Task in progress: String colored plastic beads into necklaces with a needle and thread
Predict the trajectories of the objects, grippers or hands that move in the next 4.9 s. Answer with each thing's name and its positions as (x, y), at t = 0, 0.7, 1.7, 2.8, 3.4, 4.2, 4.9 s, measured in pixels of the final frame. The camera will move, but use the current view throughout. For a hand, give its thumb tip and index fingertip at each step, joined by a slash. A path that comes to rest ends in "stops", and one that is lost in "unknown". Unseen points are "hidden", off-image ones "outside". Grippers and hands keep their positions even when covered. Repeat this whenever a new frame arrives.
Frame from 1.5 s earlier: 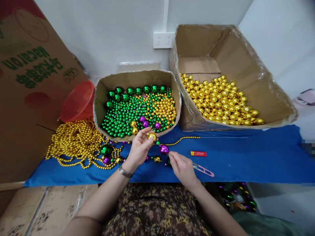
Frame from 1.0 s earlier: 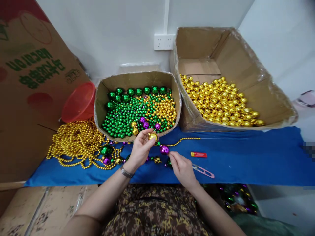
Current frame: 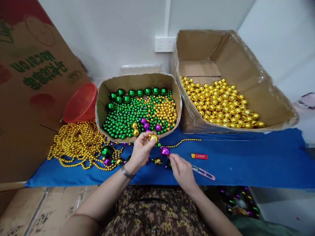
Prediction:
long beading needle: (160, 146) (160, 146) (161, 146) (166, 146) (176, 140) (173, 142) (172, 144)
large gold bead: (154, 139) (155, 139) (155, 140) (162, 141) (173, 134) (170, 137) (168, 139)
large purple bead: (165, 151) (165, 152) (167, 153) (171, 153) (182, 148) (179, 151) (178, 152)
left hand: (155, 139)/(153, 134) (155, 141)/(155, 133) (154, 140)/(154, 133) (141, 129)/(142, 123) (131, 124)/(132, 120) (142, 124)/(142, 121) (126, 118)/(128, 118)
right hand: (171, 158)/(167, 157) (172, 158)/(168, 157) (173, 159)/(169, 157) (174, 156)/(174, 150) (185, 153)/(185, 145) (184, 155)/(182, 147) (182, 156)/(181, 149)

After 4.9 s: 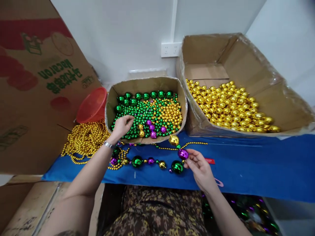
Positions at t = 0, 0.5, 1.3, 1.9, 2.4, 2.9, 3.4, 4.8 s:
long beading needle: (177, 146) (176, 144) (171, 145) (173, 146) (184, 147) (196, 147) (199, 143) (299, 155)
large gold bead: (174, 140) (172, 140) (167, 141) (169, 142) (180, 144) (187, 151) (194, 159) (196, 166)
large purple bead: (183, 154) (181, 153) (178, 154) (181, 155) (189, 154) (195, 157) (194, 167) (183, 163)
small purple bead: hidden hidden (152, 123) (160, 133) (180, 140) hidden hidden (203, 166)
left hand: (133, 120)/(135, 119) (136, 115)/(137, 114) (152, 124)/(153, 122) (161, 132)/(160, 128) (180, 138)/(178, 137) (201, 143)/(199, 144) (200, 136)/(198, 132) (168, 168)/(172, 156)
right hand: (188, 158)/(187, 151) (186, 156)/(185, 150) (183, 158)/(182, 151) (187, 160)/(185, 153) (193, 157)/(193, 150) (195, 154)/(192, 147) (198, 153)/(194, 152) (268, 158)/(264, 158)

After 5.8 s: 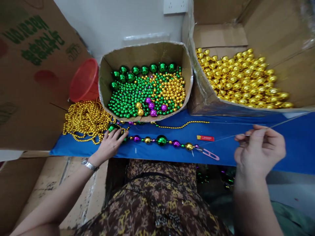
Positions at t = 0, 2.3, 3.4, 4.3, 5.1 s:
multicolored bead necklace: (126, 138) (141, 138) stops
long beading needle: (281, 123) (197, 121) (185, 123) (186, 127) (185, 133)
large green bead: hidden (150, 69) (171, 105) (170, 111) (177, 122)
left hand: (119, 141)/(128, 131) (150, 69)/(144, 64) (173, 105)/(177, 97) (168, 107)/(175, 101) (181, 126)/(179, 114)
right hand: (264, 128)/(257, 128) (200, 136)/(196, 133) (198, 140)/(192, 136) (201, 143)/(194, 138) (196, 143)/(190, 139)

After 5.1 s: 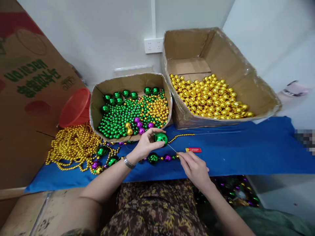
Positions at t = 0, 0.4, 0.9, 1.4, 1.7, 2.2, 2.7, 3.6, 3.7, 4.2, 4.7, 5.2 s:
long beading needle: (171, 148) (171, 151) (169, 139) (168, 138) (169, 138) (169, 137) (169, 137) (171, 137) (172, 137) (183, 142) (180, 139) (177, 132)
large green bead: (161, 139) (165, 144) (175, 146) (175, 145) (176, 145) (175, 144) (175, 144) (178, 142) (179, 143) (182, 142) (178, 149) (178, 149)
small gold bead: hidden hidden hidden hidden hidden hidden hidden (161, 125) (163, 127) (180, 138) hidden hidden
left hand: (164, 142)/(162, 132) (167, 150)/(166, 136) (154, 126)/(153, 125) (157, 124)/(156, 120) (156, 128)/(158, 124) (139, 110)/(141, 110) (148, 115)/(150, 113) (161, 125)/(164, 123) (163, 126)/(165, 123) (179, 137)/(179, 137) (181, 133)/(182, 133) (161, 123)/(158, 123)
right hand: (181, 157)/(177, 153) (178, 156)/(173, 153) (182, 154)/(179, 152) (182, 153)/(178, 152) (183, 154)/(179, 153) (182, 153)/(179, 152) (182, 153)/(178, 152) (183, 151)/(180, 149) (185, 150)/(181, 148) (186, 147)/(184, 148) (182, 144)/(178, 142) (183, 145)/(179, 141)

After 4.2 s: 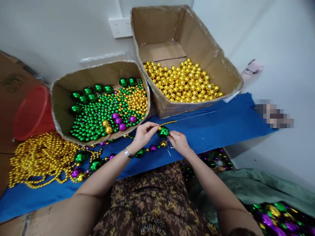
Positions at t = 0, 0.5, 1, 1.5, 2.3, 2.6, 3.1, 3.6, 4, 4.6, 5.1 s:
long beading needle: (164, 132) (160, 129) (157, 122) (151, 128) (152, 130) (152, 130) (154, 130) (153, 127) (156, 123) (154, 124) (153, 125)
large green bead: (163, 132) (157, 139) stops
large purple bead: (133, 119) (133, 119) (134, 117) (134, 113) (137, 115) (137, 115) (143, 120) (157, 131) (162, 129) (160, 130) (159, 131)
left hand: (159, 127)/(159, 127) (158, 123)/(159, 123) (140, 117)/(137, 117) (131, 106)/(133, 110) (133, 110)/(137, 109) (132, 110)/(138, 110) (140, 119)/(142, 113) (142, 118)/(145, 114) (141, 114)/(143, 112) (129, 111)/(131, 111) (135, 113)/(137, 111)
right hand: (169, 135)/(167, 137) (164, 134)/(160, 132) (164, 134)/(161, 131) (161, 138)/(157, 135) (162, 140)/(157, 138) (162, 140)/(158, 138) (162, 139)/(158, 137) (163, 138)/(160, 135) stops

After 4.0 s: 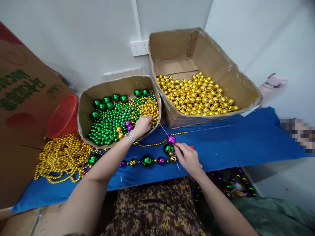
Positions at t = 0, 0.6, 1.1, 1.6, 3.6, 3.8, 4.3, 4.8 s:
long beading needle: (166, 132) (164, 133) (163, 135) (162, 136) hidden hidden (212, 137) (253, 127)
small green bead: hidden hidden (147, 119) (151, 124) hidden hidden hidden hidden
left hand: (151, 122)/(153, 121) (141, 119)/(142, 119) (146, 121)/(148, 120) (151, 123)/(154, 121) (194, 144)/(197, 143) (193, 142)/(195, 141) (192, 142)/(192, 142) (184, 136)/(183, 139)

